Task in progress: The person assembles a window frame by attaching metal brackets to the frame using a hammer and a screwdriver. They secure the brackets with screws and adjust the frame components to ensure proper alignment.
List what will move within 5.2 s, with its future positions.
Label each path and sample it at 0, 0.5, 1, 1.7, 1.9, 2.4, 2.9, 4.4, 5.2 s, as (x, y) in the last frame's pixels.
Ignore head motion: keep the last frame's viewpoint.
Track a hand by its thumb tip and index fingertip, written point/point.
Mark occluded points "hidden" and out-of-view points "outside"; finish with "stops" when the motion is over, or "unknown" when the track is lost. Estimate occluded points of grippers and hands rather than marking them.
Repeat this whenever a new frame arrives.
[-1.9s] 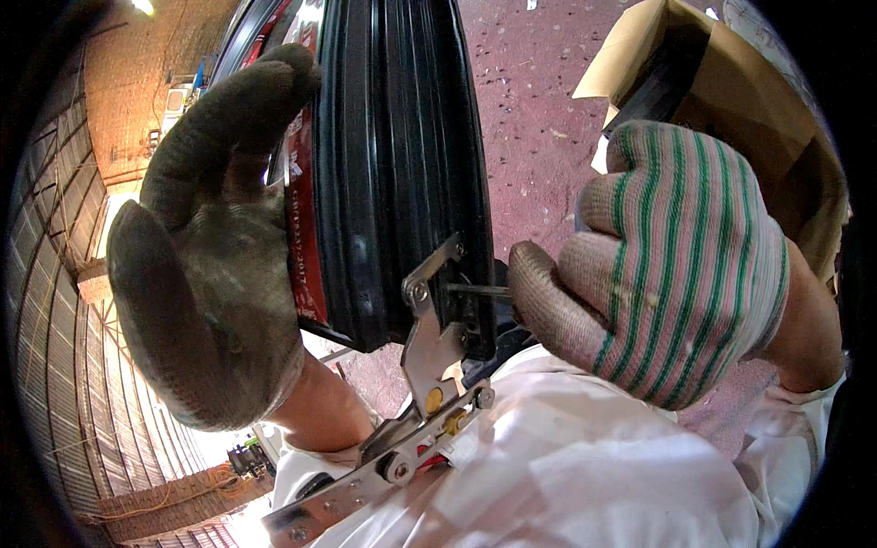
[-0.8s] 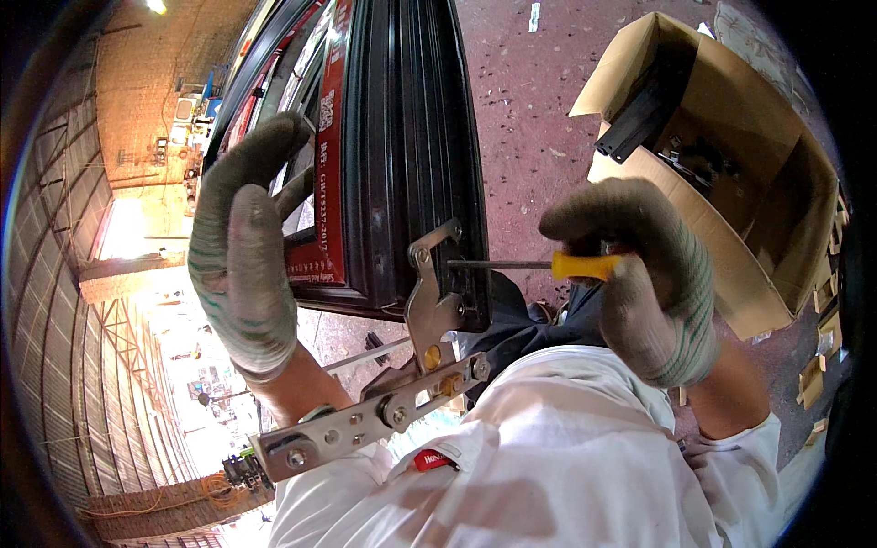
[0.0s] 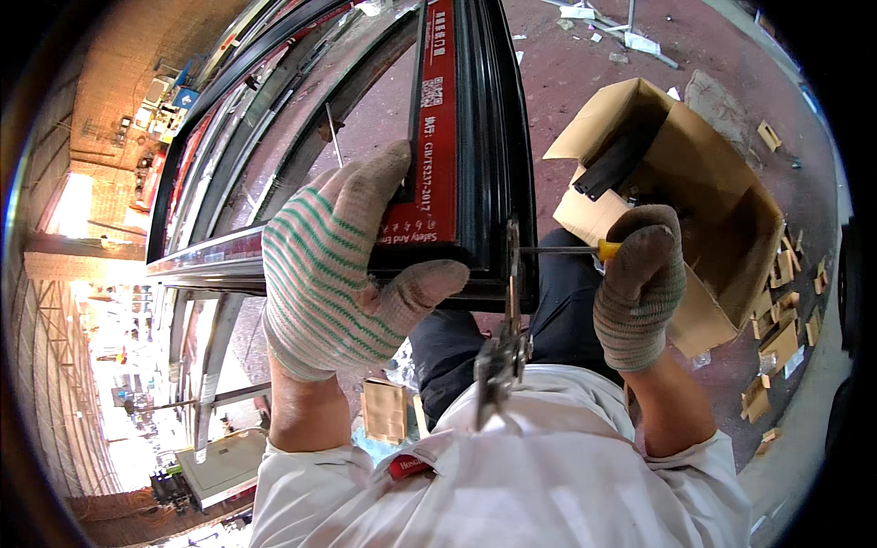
black window frame with red tape: (438, 144) (449, 158) (461, 172) (437, 164) (436, 166) (447, 160) (447, 137) (325, 183) (299, 169)
yellow-handled screwdriver: (592, 249) (618, 240) (635, 230) (605, 390) (612, 283) (587, 243) (537, 325) (498, 153) (511, 16)
steel folding hinge bracket: (504, 349) (539, 341) (533, 348) (547, 348) (523, 237) (502, 224) (519, 200) hidden hidden
left hand: (480, 289)/(409, 152) (474, 270)/(421, 166) (467, 257)/(408, 191) (464, 266)/(411, 156) (435, 230)/(411, 151) (425, 225)/(405, 152) (453, 249)/(405, 159) (309, 218)/(264, 204) (209, 361)/(185, 343)
right hand: (640, 229)/(619, 225) (655, 219)/(638, 239) (673, 202)/(638, 201) (561, 388)/(619, 341) (507, 247)/(568, 216) (556, 177)/(564, 203) (511, 273)/(522, 285) (495, 89)/(510, 134) outside/(521, 13)

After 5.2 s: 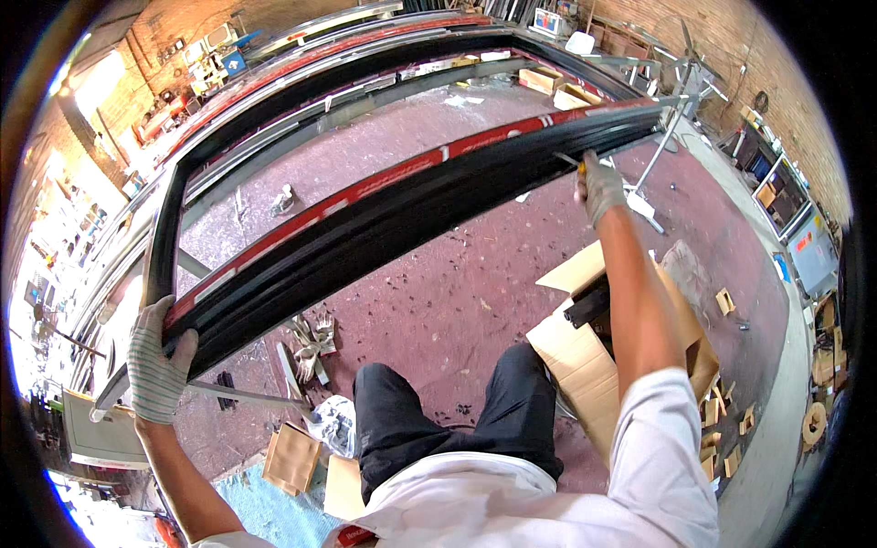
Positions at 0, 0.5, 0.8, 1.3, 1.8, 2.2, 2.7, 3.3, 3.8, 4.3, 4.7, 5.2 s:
black window frame with red tape: (391, 205) (374, 210) (400, 199) (435, 183) (421, 200) (407, 223) (435, 240) (380, 295) (380, 295) (380, 295) (321, 344) (317, 326)
yellow-handled screwdriver: (578, 166) (661, 251) (669, 343) hidden hidden hidden (657, 357) (546, 393) (364, 395) (390, 339) (381, 318) (369, 289)
steel folding hinge bracket: hidden hidden hidden hidden (597, 346) (636, 335) (679, 302) (503, 258) (269, 330) (255, 327) (244, 331) (240, 402)
left hand: (193, 330)/(173, 296) (224, 332)/(203, 290) (243, 322)/(225, 282) (289, 314)/(261, 273) (290, 310)/(266, 269) (294, 314)/(274, 269) (267, 304)/(274, 255) (309, 315)/(327, 268) (226, 284)/(268, 255) (201, 265)/(243, 270) (185, 277)/(204, 264) (186, 357)/(215, 353)
right hand: (591, 148)/(587, 167) (670, 235)/(661, 240) (674, 317)/(666, 324) (610, 364)/(615, 360) (604, 362)/(603, 358) (637, 352)/(643, 352) (669, 316)/(665, 320) (497, 300)/(484, 277) (282, 357)/(291, 345) (325, 261)/(332, 250) (323, 306)/(333, 272) (332, 299)/(328, 263)

